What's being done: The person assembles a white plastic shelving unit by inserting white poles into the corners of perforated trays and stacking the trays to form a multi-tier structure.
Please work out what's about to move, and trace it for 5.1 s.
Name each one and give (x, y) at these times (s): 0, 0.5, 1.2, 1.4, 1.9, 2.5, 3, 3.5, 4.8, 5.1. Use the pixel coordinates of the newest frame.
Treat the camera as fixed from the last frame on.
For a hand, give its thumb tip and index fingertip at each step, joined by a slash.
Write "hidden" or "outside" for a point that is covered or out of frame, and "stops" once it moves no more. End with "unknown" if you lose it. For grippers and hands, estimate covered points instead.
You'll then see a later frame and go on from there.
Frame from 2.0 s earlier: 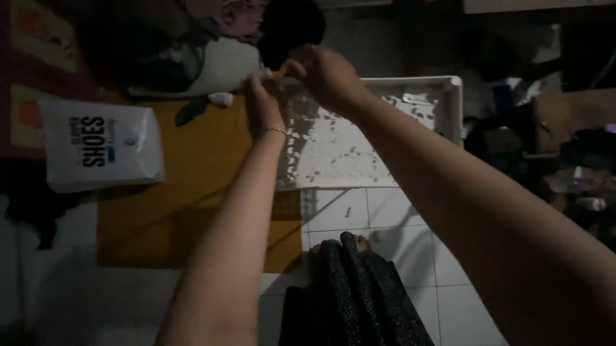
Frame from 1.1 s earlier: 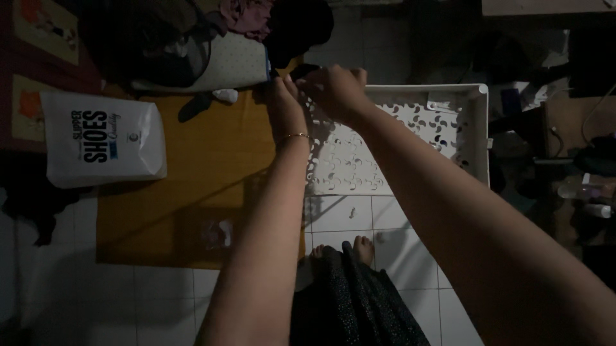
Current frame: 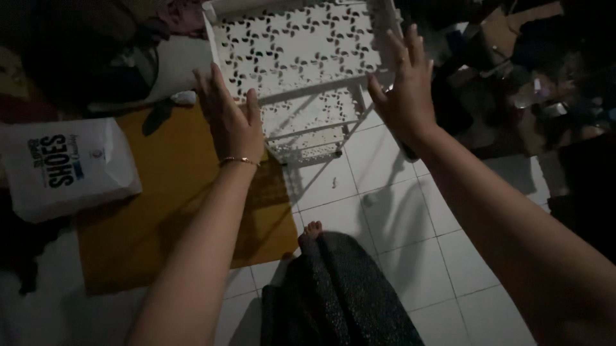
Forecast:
left hand: (254, 88)/(214, 61) (285, 120)/(226, 86) (285, 43)/outside (274, 47)/outside (247, 20)/outside (246, 43)/outside (243, 80)/(215, 35) (251, 89)/(215, 58) (252, 88)/(221, 70) (201, 77)/(177, 59)
right hand: (371, 78)/(390, 30) (368, 96)/(395, 43) (384, 32)/outside (412, 13)/outside outside outside (397, 39)/(394, 6) (377, 55)/(379, 29) (369, 69)/(363, 51) (377, 63)/(366, 42)

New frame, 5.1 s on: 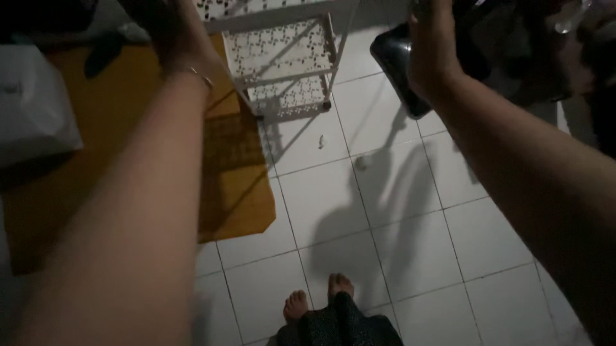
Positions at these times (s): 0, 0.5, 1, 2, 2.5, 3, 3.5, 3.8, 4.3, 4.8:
white plastic multi-tier shelving unit: (281, 48) (274, 50) (352, 38) (331, 40) (348, 32) (373, 24) outside outside outside (329, 0)
left hand: (189, 0)/outside outside outside outside outside outside outside outside outside outside
right hand: outside outside outside outside outside outside (406, 0)/outside (378, 2)/outside outside outside

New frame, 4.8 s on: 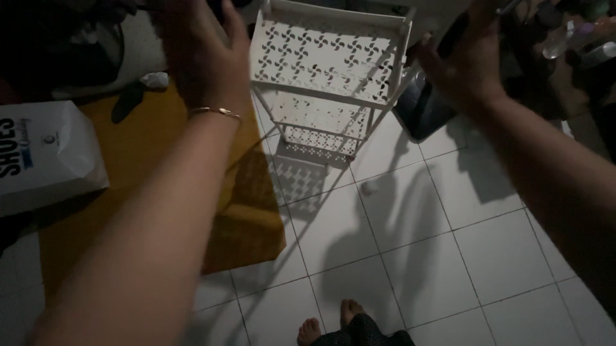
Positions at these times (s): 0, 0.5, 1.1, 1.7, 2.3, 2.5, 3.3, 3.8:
white plastic multi-tier shelving unit: (325, 77) (335, 73) (348, 79) (364, 64) (389, 60) (397, 61) (401, 49) (400, 49)
left hand: (223, 2)/outside (227, 3)/outside (261, 53)/(273, 34) (344, 122)/(350, 92) (448, 115)/(463, 104) (454, 111)/(475, 96) outside (399, 4)/outside
right hand: (424, 42)/outside (448, 38)/(473, 5) (467, 42)/(488, 18) (482, 35)/(481, 5) (500, 26)/(486, 10) (507, 48)/(501, 18) (488, 7)/outside outside

